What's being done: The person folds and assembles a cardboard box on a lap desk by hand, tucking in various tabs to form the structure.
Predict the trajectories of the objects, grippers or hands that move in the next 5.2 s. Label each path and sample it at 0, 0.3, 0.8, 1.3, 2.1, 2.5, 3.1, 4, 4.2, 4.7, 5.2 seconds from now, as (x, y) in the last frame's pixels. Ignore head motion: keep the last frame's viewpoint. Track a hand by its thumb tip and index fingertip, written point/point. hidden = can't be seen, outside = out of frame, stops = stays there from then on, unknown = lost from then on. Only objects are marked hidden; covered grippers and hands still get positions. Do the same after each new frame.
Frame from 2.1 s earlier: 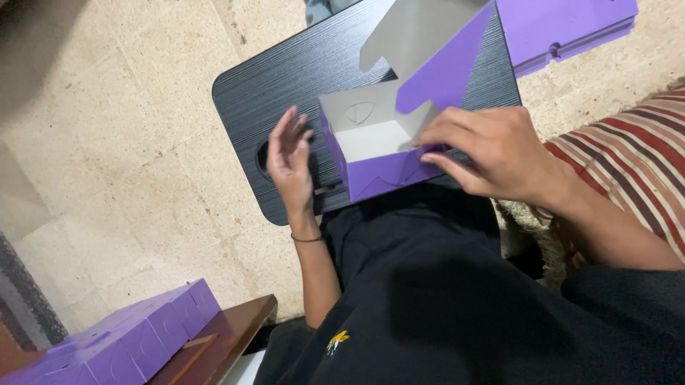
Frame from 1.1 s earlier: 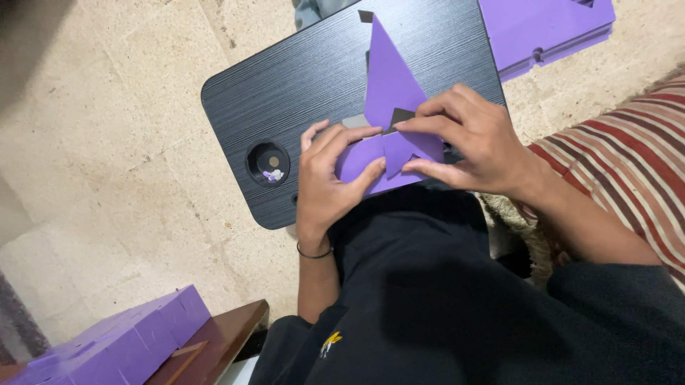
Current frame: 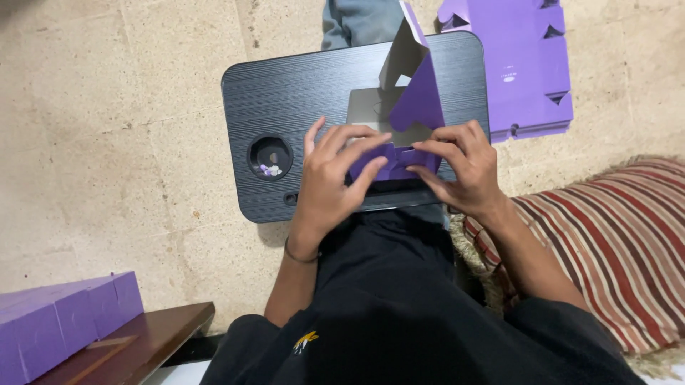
purple cardboard box: (398, 126) (392, 127) (394, 128) (395, 125) (409, 139) stops
left hand: (386, 160)/(390, 137) (401, 232)/(412, 177) (431, 257)/(444, 197) (450, 305)/(465, 239) (393, 161)/(398, 149) (391, 157)/(396, 145) (388, 158)/(391, 146) (393, 147)/(395, 147) (397, 147)/(398, 147) (399, 150)/(399, 149) (403, 157)/(405, 150)
right hand: (416, 158)/(415, 142) (414, 157)/(415, 144) (412, 160)/(412, 147) (417, 164)/(420, 142) (420, 157)/(432, 136) (418, 154)/(434, 130) (423, 153)/(441, 130) (426, 153)/(443, 134) (424, 154)/(438, 135) (422, 155)/(431, 130) (427, 151)/(430, 139)

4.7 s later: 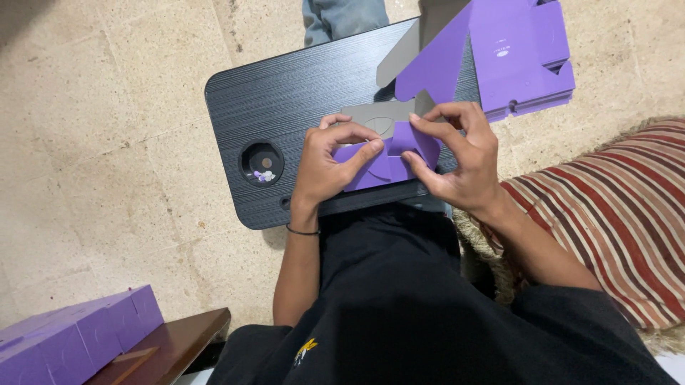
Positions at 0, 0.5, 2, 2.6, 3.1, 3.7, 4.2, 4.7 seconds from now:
purple cardboard box: (394, 133) (394, 132) (380, 135) (380, 136) (381, 138) (369, 137) (352, 140) (381, 124)
left hand: (382, 143)/(382, 142) (386, 150)/(388, 143) (368, 151)/(349, 117) (364, 152)/(351, 114) (370, 150)/(368, 130) (291, 116)/(302, 110) (310, 151)/(312, 104) (360, 153)/(325, 97)
right hand: (407, 146)/(412, 119) (412, 141)/(412, 129) (392, 175)/(392, 128) (390, 177)/(391, 131) (388, 179)/(389, 134) (405, 170)/(393, 147) (415, 159)/(404, 153) (431, 124)/(429, 115)

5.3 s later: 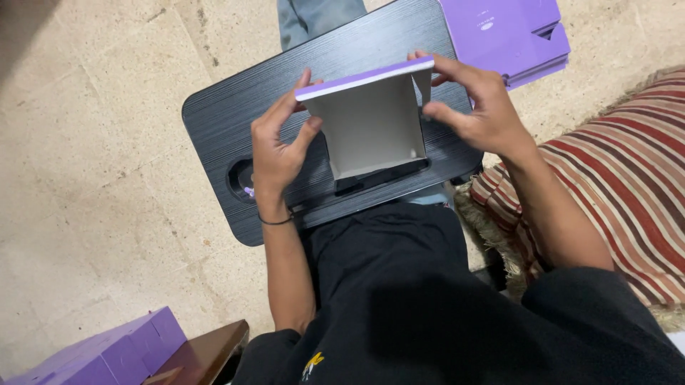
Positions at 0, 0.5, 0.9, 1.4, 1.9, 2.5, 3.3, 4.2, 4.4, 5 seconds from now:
purple cardboard box: (371, 123) (375, 125) (378, 126) (381, 126) (382, 123) (382, 124) (374, 118) (367, 112) stops
left hand: (322, 116)/(312, 77) (316, 115)/(318, 79) (325, 126)/(316, 82) (331, 134)/(323, 92) (333, 138)/(328, 97) (333, 137)/(328, 95) (324, 166)/(310, 127) (328, 161)/(326, 163) (328, 161)/(326, 163) (327, 154)/(327, 158)
right hand: (422, 109)/(420, 57) (424, 108)/(424, 62) (425, 109)/(422, 63) (426, 108)/(425, 64) (429, 109)/(426, 68) (429, 110)/(428, 71) (431, 154)/(416, 116) (409, 154)/(397, 146) (406, 153)/(395, 145) (409, 137)/(424, 43)

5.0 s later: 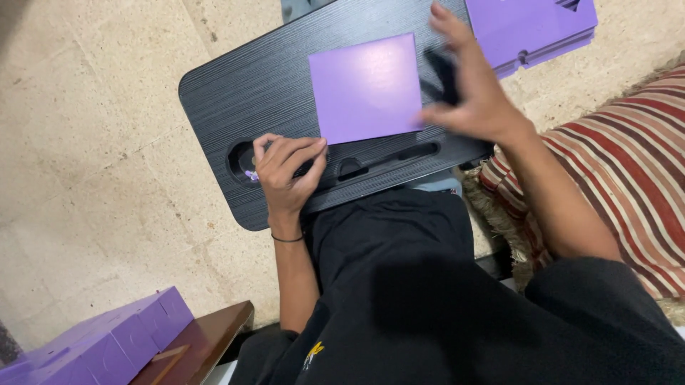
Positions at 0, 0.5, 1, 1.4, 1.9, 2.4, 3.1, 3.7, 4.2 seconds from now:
purple cardboard box: (366, 90) (345, 93) (345, 120) (341, 113) (326, 102) (347, 137) (362, 161) (329, 96) (267, 125)
left hand: (325, 141)/(326, 146) (317, 128)/(295, 115) (323, 128)/(287, 86) (324, 110)/(290, 74) (387, 156)/(326, 57) (355, 119)/(329, 78) (352, 125)/(356, 120) (292, 100)/(289, 87) (356, 164)/(224, 98)
right hand: (412, 123)/(431, 19) (389, 124)/(408, 32) (398, 117)/(427, 49) (410, 97)/(420, 58) (380, 144)/(409, 108) (398, 93)/(398, 85) (384, 118)/(384, 113) (416, 71)/(412, 42) (353, 163)/(381, 134)

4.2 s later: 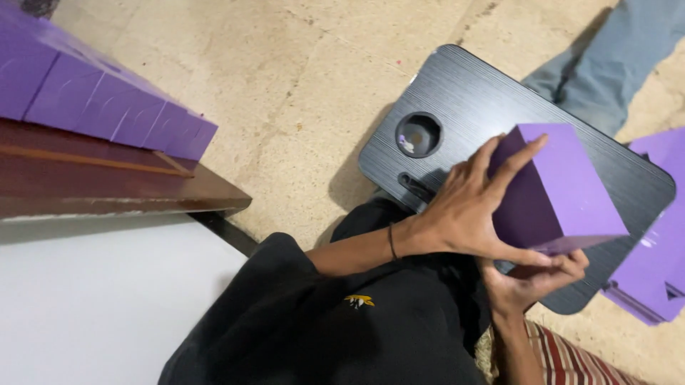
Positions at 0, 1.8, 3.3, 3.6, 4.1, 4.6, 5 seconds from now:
purple cardboard box: (551, 190) (214, 151) (253, 156) stops
flat purple and grey box blank: (658, 230) (658, 230) (667, 242) (674, 247) (673, 255) outside (507, 164)
left hand: (539, 267)/(540, 141) (235, 166)/(225, 129) (475, 132)/(470, 103) (472, 136)/(471, 108) (472, 136)/(470, 107) (479, 131)/(480, 108) (462, 139)/(463, 120)
right hand: (491, 248)/(552, 263) (653, 264)/(647, 291) (618, 268)/(623, 256) (653, 282)/(649, 276) (639, 284)/(632, 281) outside (599, 237)/(623, 226)

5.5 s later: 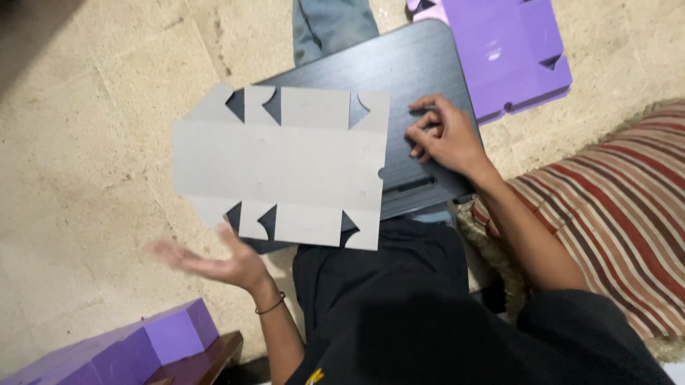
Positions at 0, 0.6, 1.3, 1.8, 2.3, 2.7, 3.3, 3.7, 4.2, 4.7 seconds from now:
flat purple and grey box blank: (287, 166) (281, 165) (297, 177) (308, 168) (313, 166) (311, 166) (312, 166) (310, 150) (317, 154) (317, 151)
left hand: (225, 216)/(174, 234) (392, 205)/(368, 160) (402, 225)/(383, 190) (421, 190)/(398, 164) (376, 163)/(384, 131) (379, 157)/(389, 118) (383, 147)/(387, 113) (386, 136)/(393, 109) (388, 160)/(403, 121) (416, 169)/(396, 126)
right hand: (409, 133)/(412, 108) (404, 129)/(403, 120) (400, 133)/(397, 113) (391, 120)/(399, 102) (420, 146)/(399, 128) (415, 136)/(396, 113) (439, 206)/(419, 183) (424, 161)/(428, 160) (433, 180)/(430, 167) (421, 162)/(435, 156)

